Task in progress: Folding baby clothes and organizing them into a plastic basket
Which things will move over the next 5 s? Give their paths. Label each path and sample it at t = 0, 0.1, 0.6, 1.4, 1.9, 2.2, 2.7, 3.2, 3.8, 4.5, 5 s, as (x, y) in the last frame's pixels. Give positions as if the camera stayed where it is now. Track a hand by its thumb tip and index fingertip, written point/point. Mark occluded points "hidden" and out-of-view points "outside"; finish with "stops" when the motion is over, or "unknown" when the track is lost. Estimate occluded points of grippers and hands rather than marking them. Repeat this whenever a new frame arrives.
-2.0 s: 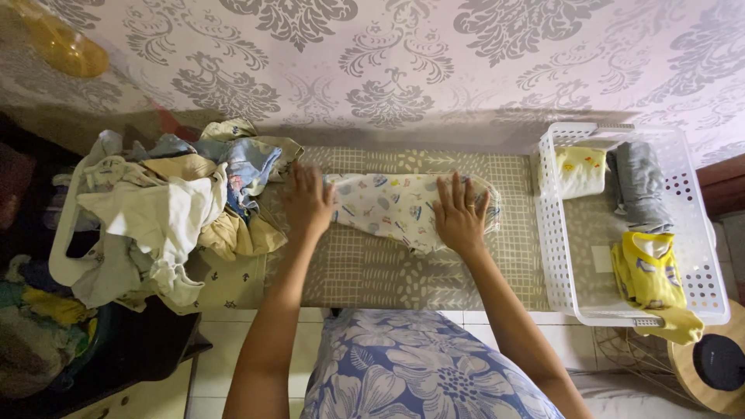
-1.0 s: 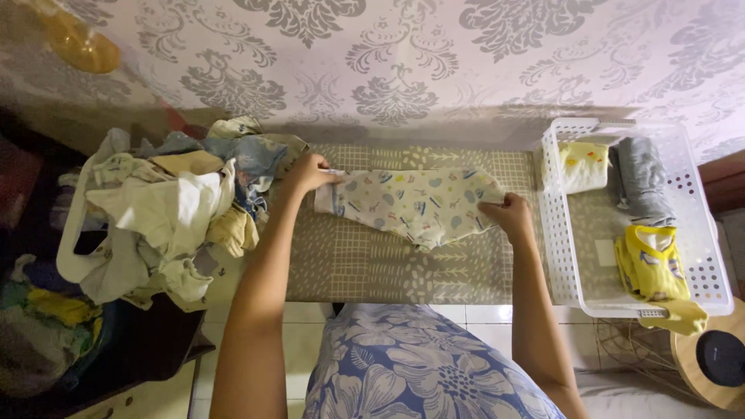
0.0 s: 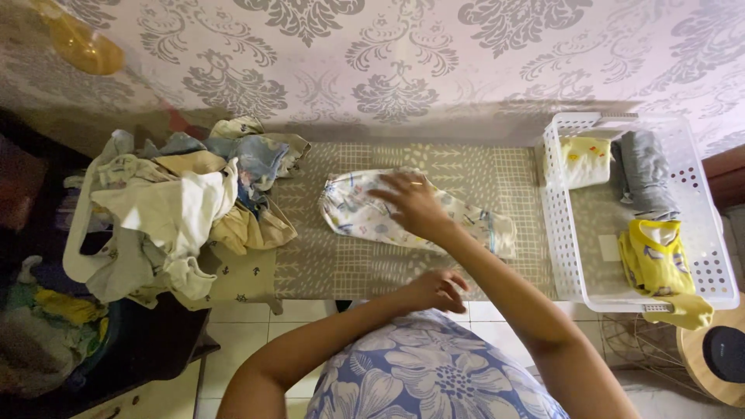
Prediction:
white patterned baby pants: (402, 219) (407, 212) (413, 213) (415, 222) (426, 226) (424, 224) (430, 226) (376, 220) (380, 221) (377, 225) (403, 228)
left hand: (461, 314)/(466, 288) (439, 289)/(437, 280) (349, 188)/(330, 186) (405, 189)/(401, 166) (417, 244)/(419, 214) (416, 233)/(421, 203) (428, 238)/(429, 210) (432, 226)/(434, 204) (435, 217)/(420, 224) (399, 204)/(394, 179) (428, 202)/(426, 184)
right hand: (391, 215)/(367, 194) (429, 209)/(422, 183) (482, 233)/(499, 230) (490, 230)/(521, 211) (495, 229)/(524, 213) (499, 233)/(505, 239) (491, 232)/(498, 229) (432, 249)/(428, 216) (438, 242)/(454, 234) (402, 250)/(390, 221) (456, 226)/(498, 214)

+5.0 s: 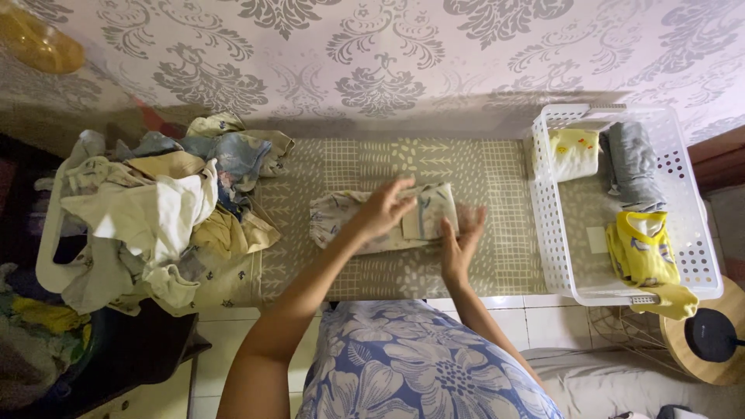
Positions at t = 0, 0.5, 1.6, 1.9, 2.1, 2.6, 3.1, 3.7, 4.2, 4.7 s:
white patterned baby pants: (390, 227) (371, 218) (370, 226) (350, 220) (350, 220) (344, 219) (339, 214) (351, 219) (459, 216) (518, 213)
left hand: (416, 199)/(413, 181) (437, 202)/(426, 191) (416, 197)/(397, 184) (396, 197)/(395, 184) (412, 208)/(408, 173) (410, 198)/(381, 185) (338, 202)/(329, 180) (356, 201)/(327, 200) (464, 207)/(436, 179) (533, 253)/(507, 196)
right hand: (444, 223)/(486, 209) (446, 241)/(437, 210) (407, 244)/(398, 220) (406, 241)/(390, 220) (405, 249)/(392, 221) (378, 242)/(394, 213) (326, 251)/(316, 221) (339, 270)/(353, 202) (470, 225)/(485, 180) (517, 249)/(549, 195)

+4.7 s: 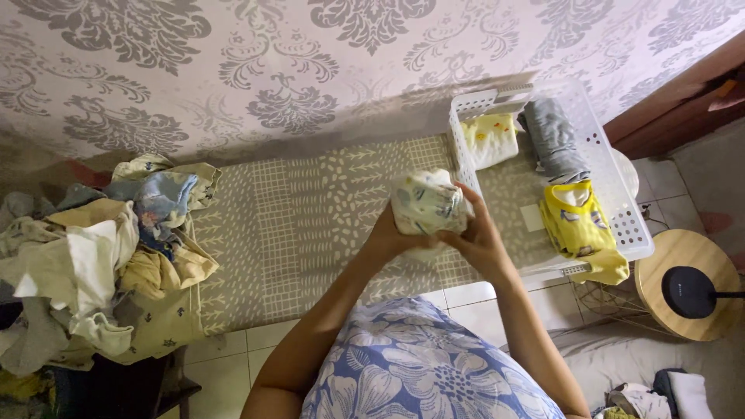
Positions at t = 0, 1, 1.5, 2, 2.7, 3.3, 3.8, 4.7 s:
white patterned baby pants: (428, 204) (514, 151) (490, 126) (494, 122) (495, 126) (488, 131) stops
white patterned baby shirt: (76, 256) (76, 256) (76, 256) (76, 256) (76, 256) (76, 256) (80, 253) (255, 213)
left hand: (448, 241)/(423, 189) (435, 215)/(437, 206) (410, 246)/(411, 239) (415, 258)/(415, 250) (421, 266)/(419, 259) (263, 247)/(250, 232) (9, 219)/(15, 217) (128, 146)/(160, 146)
right hand: (435, 239)/(459, 182) (544, 138)/(557, 114) (497, 117)/(520, 92) (465, 146)/(468, 111) (467, 160)/(461, 127) (401, 168)/(393, 140) (275, 215)/(263, 193) (318, 180)/(302, 167)

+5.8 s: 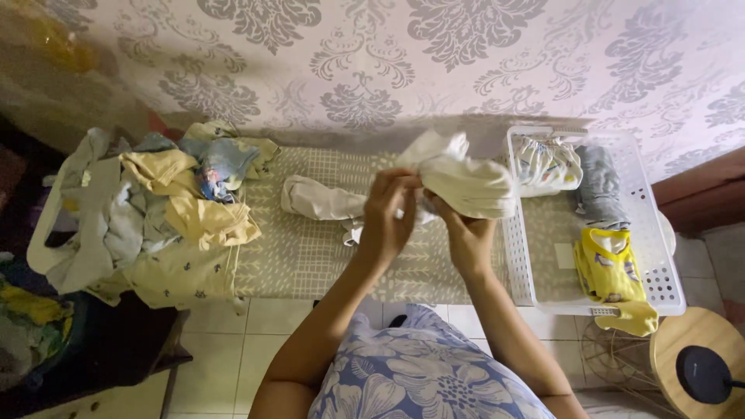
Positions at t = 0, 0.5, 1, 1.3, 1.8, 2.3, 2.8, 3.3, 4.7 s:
white patterned baby shirt: (448, 186) (419, 197) (387, 204) (379, 206) (358, 194) (389, 180) (375, 186) (369, 175) (382, 154)
left hand: (413, 192)/(423, 183) (393, 183)/(396, 180) (426, 242)/(436, 236) (329, 183)/(344, 175) (335, 161)/(341, 154) (336, 193)/(328, 162) (326, 190)/(327, 171) (393, 211)/(398, 206) (305, 144)/(297, 149)
right hand: (437, 197)/(445, 181) (429, 194)/(422, 194) (397, 214)/(397, 210) (372, 214)/(374, 202) (365, 178)/(373, 206) (482, 149)/(479, 147) (383, 198)/(377, 188) (343, 158)/(338, 137) (500, 136)/(488, 133)

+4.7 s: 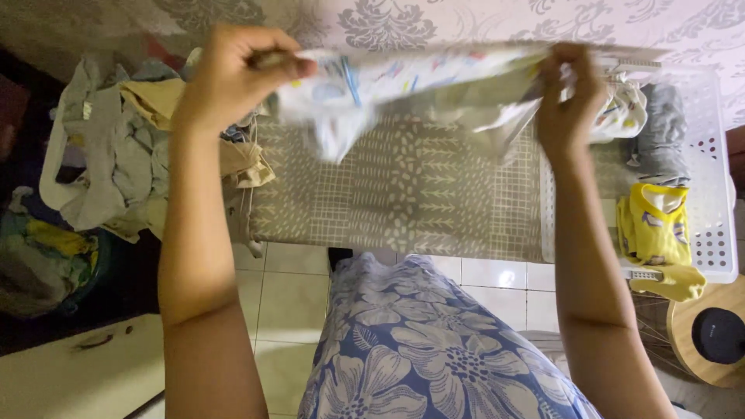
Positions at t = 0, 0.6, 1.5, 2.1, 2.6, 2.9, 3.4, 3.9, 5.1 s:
white patterned baby shirt: (407, 91) (401, 164) (433, 179) (456, 188) (453, 180) (452, 181) (448, 138) (412, 141) (403, 135)
left hand: (316, 74)/(307, 81) (362, 242)/(341, 194) (390, 187)/(418, 180) (386, 193)/(385, 180) (437, 138)/(470, 127) (437, 141)/(443, 132) (321, 79)/(306, 51) (289, 98)/(284, 96) (323, 198)/(321, 184)
right hand: (554, 69)/(540, 66) (463, 213)/(454, 188) (435, 233)/(437, 227) (539, 218)/(540, 205) (476, 221)/(486, 185) (503, 243)/(507, 226) (578, 165)/(577, 157) (569, 112)/(565, 99) (480, 192)/(482, 188)

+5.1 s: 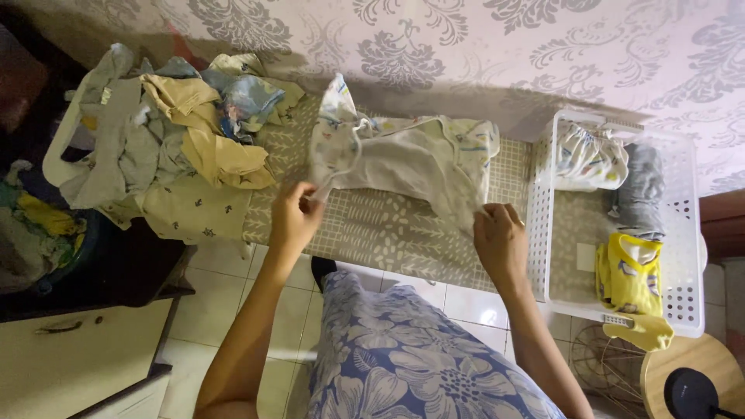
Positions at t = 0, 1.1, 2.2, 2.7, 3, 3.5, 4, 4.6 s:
white patterned baby shirt: (405, 157) (413, 151) (386, 176) (391, 186) (393, 183) (400, 143) (416, 70) (409, 84)
left hand: (322, 206)/(322, 192) (356, 102)/(359, 89) (356, 201)/(379, 167) (358, 185)/(356, 176) (355, 175)/(352, 170) (350, 97)/(351, 92) (354, 13)/(350, 18) (358, 36)/(367, 11)
right hand: (472, 219)/(473, 216) (488, 116)/(476, 97) (413, 197)/(408, 180) (415, 192)/(415, 178) (411, 193)/(410, 177) (455, 125)/(451, 111) (523, 57)/(495, 48) (496, 75)/(483, 64)

